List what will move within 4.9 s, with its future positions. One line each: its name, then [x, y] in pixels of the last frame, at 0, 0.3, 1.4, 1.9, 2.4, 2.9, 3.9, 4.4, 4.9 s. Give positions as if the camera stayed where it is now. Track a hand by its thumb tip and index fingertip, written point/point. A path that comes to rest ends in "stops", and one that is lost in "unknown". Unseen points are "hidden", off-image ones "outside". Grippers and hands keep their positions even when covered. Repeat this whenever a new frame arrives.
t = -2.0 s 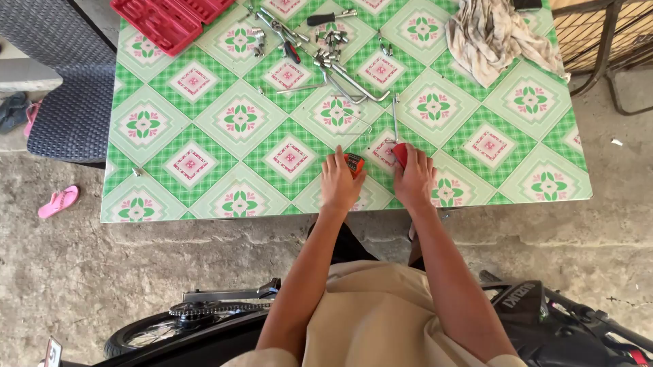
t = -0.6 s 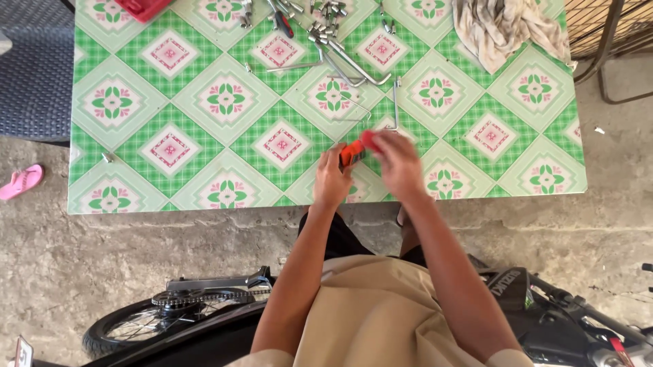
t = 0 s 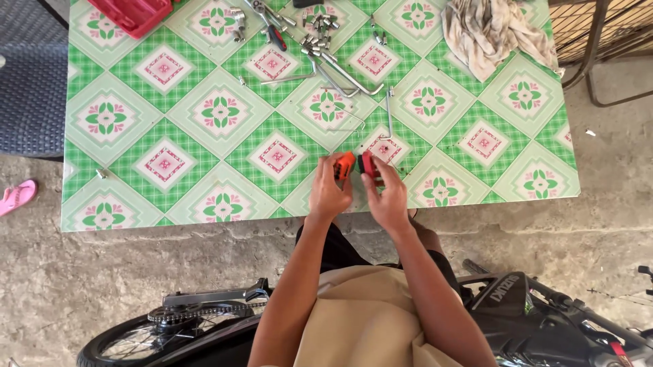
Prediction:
orange and black hex key holder: [344, 165] [345, 167] [348, 177] [353, 171] [358, 172] [357, 184] [379, 216] [369, 210] [370, 207]
red scrub brush: [367, 165] [361, 159] [355, 167] [394, 162] [392, 174] [387, 169] [427, 210] [440, 206] [427, 223]
left hand: [346, 176]/[340, 152] [351, 180]/[345, 154] [355, 182]/[352, 164] [354, 181]/[353, 161] [356, 186]/[352, 167] [362, 195]/[351, 175] [376, 228]/[373, 204] [367, 221]/[365, 201] [371, 223]/[361, 194]
right hand: [364, 173]/[372, 156] [356, 168]/[365, 150] [363, 176]/[363, 166] [391, 173]/[399, 155] [388, 186]/[397, 167] [386, 181]/[393, 161] [431, 224]/[431, 207] [439, 223]/[451, 203] [422, 240]/[440, 217]

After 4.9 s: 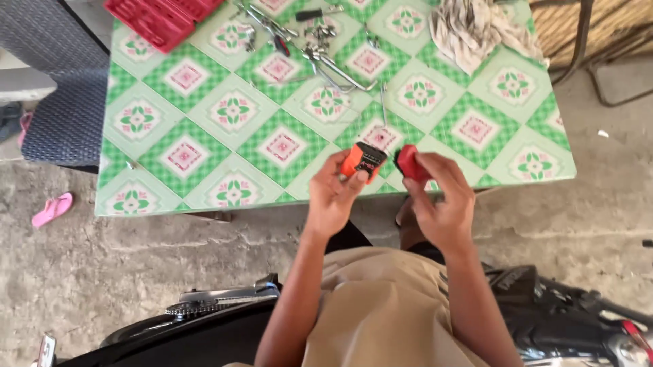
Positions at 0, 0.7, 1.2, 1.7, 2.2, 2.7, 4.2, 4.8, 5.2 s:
orange and black hex key holder: [364, 161] [362, 152] [356, 143] [369, 160] [370, 163] [373, 165] [360, 162] [357, 168] [359, 173]
red scrub brush: [410, 163] [392, 160] [398, 182] [398, 171] [390, 149] [395, 148] [391, 169] [390, 156] [388, 162]
left hand: [365, 173]/[356, 151] [375, 163]/[367, 158] [360, 153]/[351, 144] [367, 163]/[366, 152] [381, 168]/[372, 148] [386, 173]/[379, 155] [370, 173]/[361, 149] [357, 180]/[347, 158] [360, 182]/[353, 160]
right hand: [408, 181]/[419, 155] [387, 175]/[398, 152] [392, 195]/[404, 176] [390, 182]/[406, 157] [384, 164]/[397, 140] [394, 165]/[404, 142] [391, 182]/[399, 164] [395, 172]/[396, 154] [390, 179]/[395, 158]

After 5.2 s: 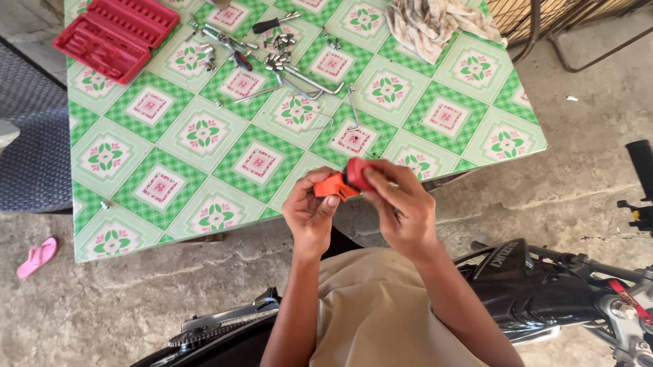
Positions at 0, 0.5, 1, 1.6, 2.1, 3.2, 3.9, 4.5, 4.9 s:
orange and black hex key holder: [336, 187] [339, 182] [328, 176] [314, 160] [318, 155] [321, 151] [321, 152] [317, 157] [317, 157]
red scrub brush: [360, 174] [368, 161] [383, 167] [374, 140] stops
left hand: [338, 196]/[327, 175] [341, 190]/[331, 168] [330, 178]/[321, 161] [319, 156]/[309, 148] [320, 151]/[313, 143] [321, 150]/[311, 140] [320, 149]/[310, 140] [306, 149]/[298, 140] [280, 114]/[272, 104]
right hand: [366, 191]/[366, 171] [376, 178]/[376, 154] [384, 178]/[387, 160] [371, 147]/[380, 128] stops

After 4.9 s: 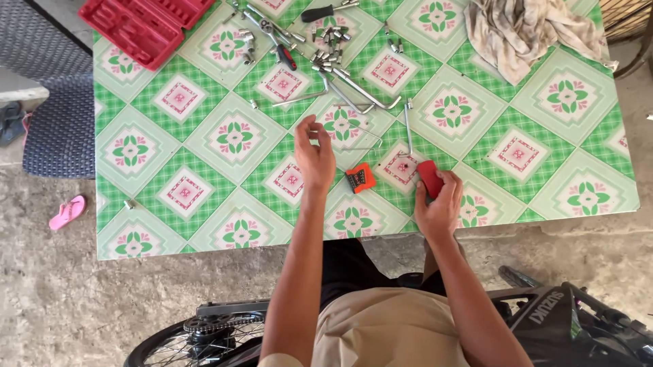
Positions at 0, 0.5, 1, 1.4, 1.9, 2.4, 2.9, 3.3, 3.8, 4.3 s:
red scrub brush: [430, 178] [427, 180] [427, 183] [433, 181] [407, 220] [389, 247] [404, 254] [396, 288] [428, 244] [389, 287]
large silver hex key: [347, 99] [347, 99] [340, 92] [380, 127] [411, 198] [421, 215] [415, 229] [403, 239] [410, 256] [409, 253]
left hand: [322, 131]/[314, 117] [358, 105]/[350, 117] [350, 107]/[344, 121] [365, 150]/[367, 165] [376, 233]/[384, 215] [380, 252]/[388, 236] [385, 267]/[384, 248] [378, 281]/[378, 262] [379, 285]/[381, 267] [377, 284]/[357, 265]
right hand: [420, 183]/[439, 171] [418, 185]/[436, 173] [420, 190]/[438, 178] [424, 185]/[443, 173] [408, 236]/[414, 215] [415, 259]/[397, 249] [413, 269]/[412, 260] [411, 297]/[411, 293] [428, 257]/[443, 246] [400, 291]/[398, 288]

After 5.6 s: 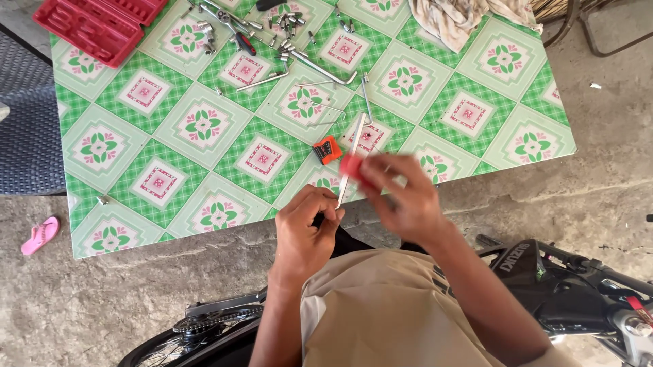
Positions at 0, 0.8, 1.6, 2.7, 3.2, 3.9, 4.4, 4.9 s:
red scrub brush: [356, 169] [361, 161] [424, 134] [409, 111] stops
large silver hex key: [351, 158] [355, 164] [366, 164] [326, 192] [289, 181] [327, 152] [352, 163] [357, 160]
dirty white rag: [463, 16] [463, 16] [463, 16] [463, 16] [455, 10] [545, 30] [505, 117] [479, 132]
left hand: [340, 213]/[326, 214] [332, 190]/[332, 180] [329, 193]/[338, 184] [320, 194]/[329, 190] [313, 193]/[322, 188] [336, 181]/[349, 186] [351, 196]/[361, 202] [357, 195]/[362, 201]
right hand: [363, 186]/[362, 167] [366, 173]/[370, 158] [417, 147]/[434, 128] [416, 93]/[429, 80] [443, 63]/[451, 52] [617, 48]/[610, 44] [492, 177]/[482, 172] [390, 194]/[383, 174]

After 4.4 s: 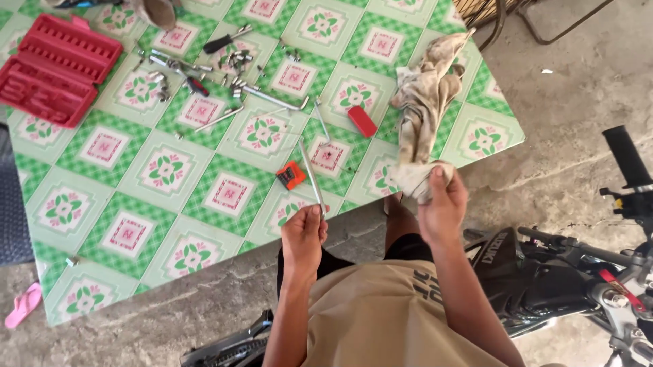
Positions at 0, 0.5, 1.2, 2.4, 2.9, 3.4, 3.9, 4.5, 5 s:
large silver hex key: [312, 178] [317, 175] [326, 172] [311, 181] [310, 181] [323, 179] [340, 163] hidden hidden
dirty white rag: [424, 117] [394, 138] [398, 138] [418, 115] [430, 94] [404, 139] [346, 183] [330, 191] [341, 189]
left hand: [316, 210]/[327, 214] [322, 208]/[329, 212] [324, 210]/[322, 212] [311, 211]/[316, 217] [312, 210]/[317, 216] [321, 209]/[325, 214] [333, 202]/[335, 201] [341, 224]/[345, 217] [346, 220]/[346, 223]
right hand: [439, 170]/[430, 167] [349, 201]/[340, 184] [333, 202]/[335, 199] [385, 148]/[380, 148] [407, 131]/[416, 108] [421, 126]/[420, 134] [377, 175]/[356, 176] [355, 174]/[344, 183] [368, 163]/[352, 167]

